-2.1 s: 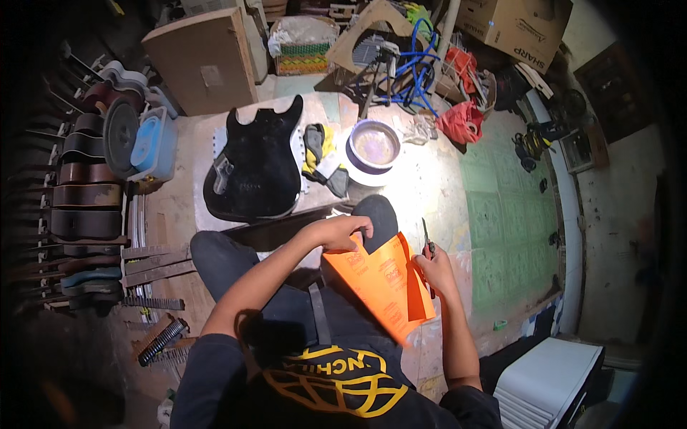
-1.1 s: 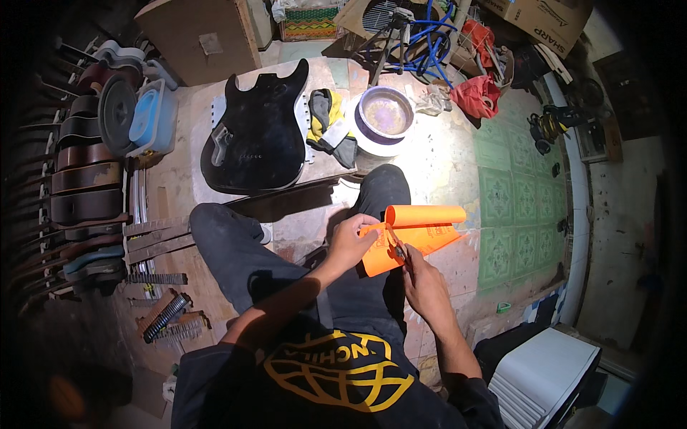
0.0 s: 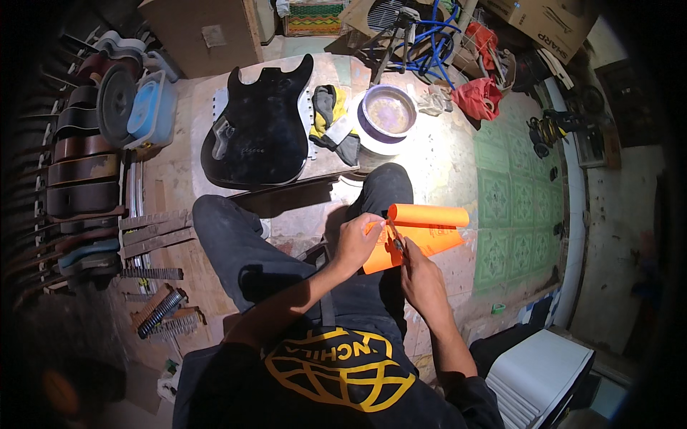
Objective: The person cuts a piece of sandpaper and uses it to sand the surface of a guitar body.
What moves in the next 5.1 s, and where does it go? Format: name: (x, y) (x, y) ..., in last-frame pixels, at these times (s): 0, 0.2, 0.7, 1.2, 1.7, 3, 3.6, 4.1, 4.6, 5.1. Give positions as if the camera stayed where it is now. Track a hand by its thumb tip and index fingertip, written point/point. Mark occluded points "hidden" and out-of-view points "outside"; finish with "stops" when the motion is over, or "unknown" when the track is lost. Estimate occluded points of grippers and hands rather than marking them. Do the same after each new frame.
large orange sandpaper sheet: (419, 231) (416, 233) (417, 229) (414, 226) (414, 227) (408, 225) (400, 223) (397, 225) (398, 223) (402, 229)
red utility knife: (398, 242) (396, 241) (395, 241) (392, 236) (392, 239) (384, 242) (379, 259) stops
left hand: (383, 222)/(379, 221) (379, 220)/(377, 219) (377, 218)/(375, 217) (375, 219)/(373, 214) (374, 218)/(371, 215) (368, 213)/(365, 211) (362, 211)/(361, 207) (361, 247)/(357, 232) (361, 245)/(362, 237) (359, 243)/(354, 239)
right hand: (405, 262)/(408, 240) (404, 261)/(405, 240) (401, 259)/(403, 240) (400, 257)/(400, 234) (396, 260)/(399, 239) (390, 263)/(390, 240) (385, 281)/(386, 258) (389, 277)/(389, 256) (388, 276)/(388, 254) (383, 275)/(386, 253)

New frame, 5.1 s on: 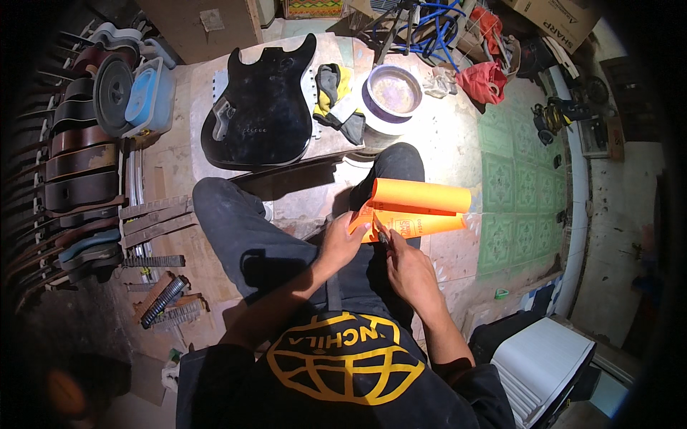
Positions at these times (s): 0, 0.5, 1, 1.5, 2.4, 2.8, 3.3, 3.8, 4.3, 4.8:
large orange sandpaper sheet: (410, 209) (404, 205) (377, 230) (385, 222) (386, 239) (375, 234) stops
red utility knife: (383, 236) (383, 236) (392, 188) (448, 190) (435, 210) (422, 229) (414, 220) (410, 213) (403, 205) (402, 203)
left hand: (366, 223)/(361, 220) (360, 219)/(357, 214) (349, 220)/(345, 212) (350, 202)/(358, 169) (397, 212)/(404, 191) (396, 211)/(403, 187) (377, 208)/(387, 176) (391, 207)/(413, 172) (386, 208)/(407, 177) (381, 202)/(406, 177)
right hand: (391, 257)/(394, 234) (389, 258)/(395, 245) (396, 214)/(411, 195) (422, 206)/(430, 207) (432, 221)/(438, 210) (405, 255)/(399, 246) (411, 230)/(412, 214) (414, 236)/(418, 207) (407, 229)/(412, 197) (407, 227)/(411, 195)

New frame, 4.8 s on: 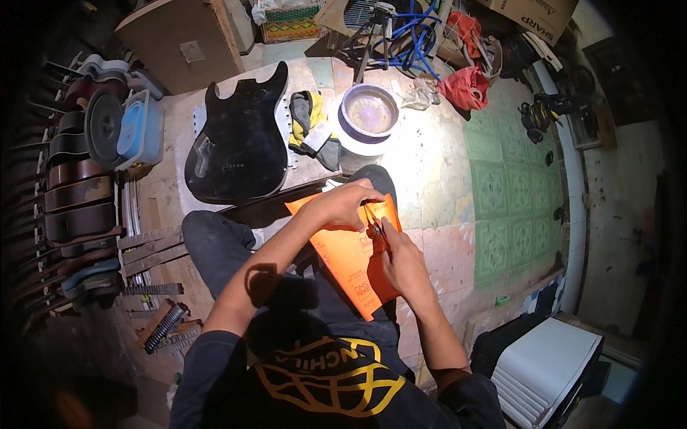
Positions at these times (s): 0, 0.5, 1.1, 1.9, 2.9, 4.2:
left hand: (359, 227)/(382, 199) (353, 218)/(347, 214) (356, 210)/(353, 210) (358, 214)/(352, 213) (360, 208)/(356, 207) (363, 195)/(356, 194)

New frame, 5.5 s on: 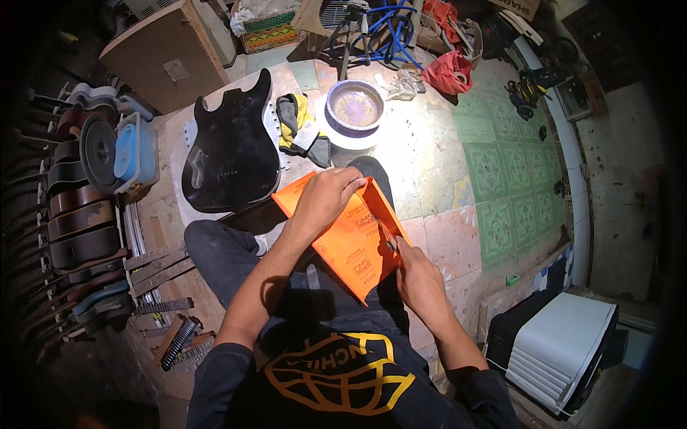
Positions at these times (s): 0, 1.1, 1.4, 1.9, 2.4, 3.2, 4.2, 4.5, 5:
large orange sandpaper sheet: (350, 238) (372, 254) (370, 254) (369, 263) (369, 264) (370, 262) (378, 247) (378, 248) (372, 253)
red utility knife: (391, 241) (400, 204) (409, 194) (397, 230) (391, 233) (389, 234) (384, 232) (382, 232) (380, 226)
left hand: (364, 182)/(355, 182) (356, 219)/(351, 205) (369, 227)/(374, 210) (374, 207)/(368, 206) (370, 214)/(366, 208) (373, 207)/(369, 206) (366, 207)/(361, 198) (363, 213)/(357, 206) (366, 210)/(361, 207)
right hand: (400, 268)/(401, 237) (403, 222)/(413, 212) (404, 210)/(410, 206) (399, 245)/(398, 230) (394, 247)/(394, 230) (393, 249)/(392, 234) (390, 247)/(389, 229) (388, 247)/(387, 229) (387, 242)/(385, 226)

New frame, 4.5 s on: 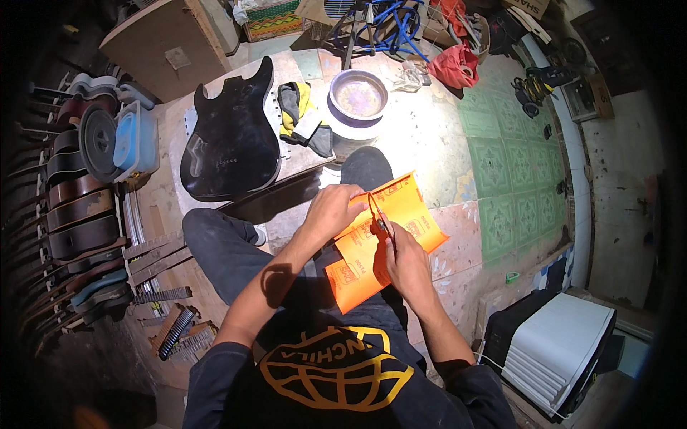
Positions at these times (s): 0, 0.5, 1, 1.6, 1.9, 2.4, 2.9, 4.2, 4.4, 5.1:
large orange sandpaper sheet: (379, 241) (373, 246) (374, 241) (376, 239) (378, 239) (376, 248) (407, 233) (406, 165) stops
small orange sandpaper piece: hidden hidden hidden hidden (350, 224) (314, 190) (295, 202) (268, 217) (257, 209) (273, 202)
red utility knife: (384, 224) (382, 218) (380, 219) (385, 223) (385, 229) (393, 239) (461, 215) hidden hidden hidden
grey sanding block: (307, 123) (307, 123) (307, 123) (307, 123) (307, 123) (307, 123) (307, 123) (307, 123) (298, 123) (296, 195)
left hand: (365, 204)/(359, 197) (368, 201)/(363, 199) (361, 213)/(354, 196) (362, 203)/(356, 196) (358, 203)/(351, 196) (320, 176)/(323, 173) (301, 195)/(299, 186) (276, 218)/(271, 207) (259, 210)/(252, 199) (272, 212)/(268, 184)
right hand: (390, 240)/(389, 222) (388, 235)/(387, 218) (385, 235)/(384, 216) (391, 237)/(389, 221) (391, 241)/(387, 225) (388, 248)/(395, 243) (429, 225)/(437, 218) (326, 129)/(309, 116) (313, 137)/(310, 115) (297, 198)/(307, 171)

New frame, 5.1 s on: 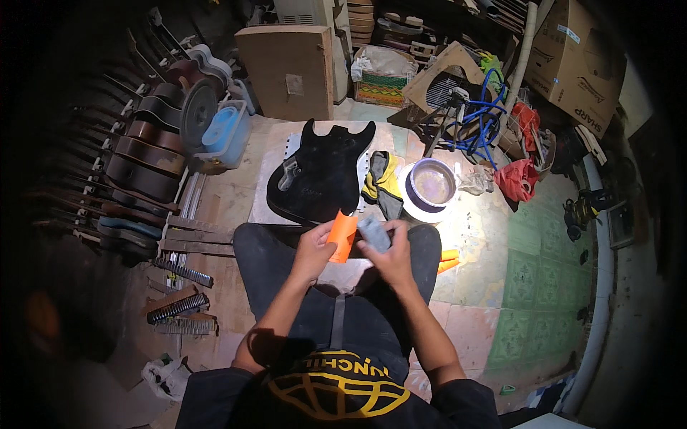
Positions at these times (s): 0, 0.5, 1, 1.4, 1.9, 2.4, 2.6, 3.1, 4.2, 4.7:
small orange sandpaper piece: (341, 237) (346, 268) (356, 257) (366, 274) (371, 268) (376, 262) (373, 256) (361, 250) (376, 208) (383, 199)
grey sanding block: (374, 233) (357, 267) (363, 260) (364, 265) (370, 252) (374, 243) (371, 239) (360, 236) (381, 197) (387, 187)
left hand: (338, 244)/(343, 222) (338, 266)/(356, 254) (354, 268)/(359, 257) (361, 277)/(361, 266) (367, 270)/(366, 251) (376, 266)/(368, 241) (371, 261)/(369, 241) (356, 252)/(362, 243) (345, 149)/(336, 132) (348, 224)/(347, 197)
right hand: (364, 240)/(379, 224) (355, 278)/(367, 255) (363, 273)/(376, 253) (372, 282)/(379, 263) (382, 266)/(380, 255) (384, 265)/(385, 251) (377, 262)/(386, 247) (364, 258)/(374, 242) (371, 213)/(385, 203) (378, 202)/(391, 194)

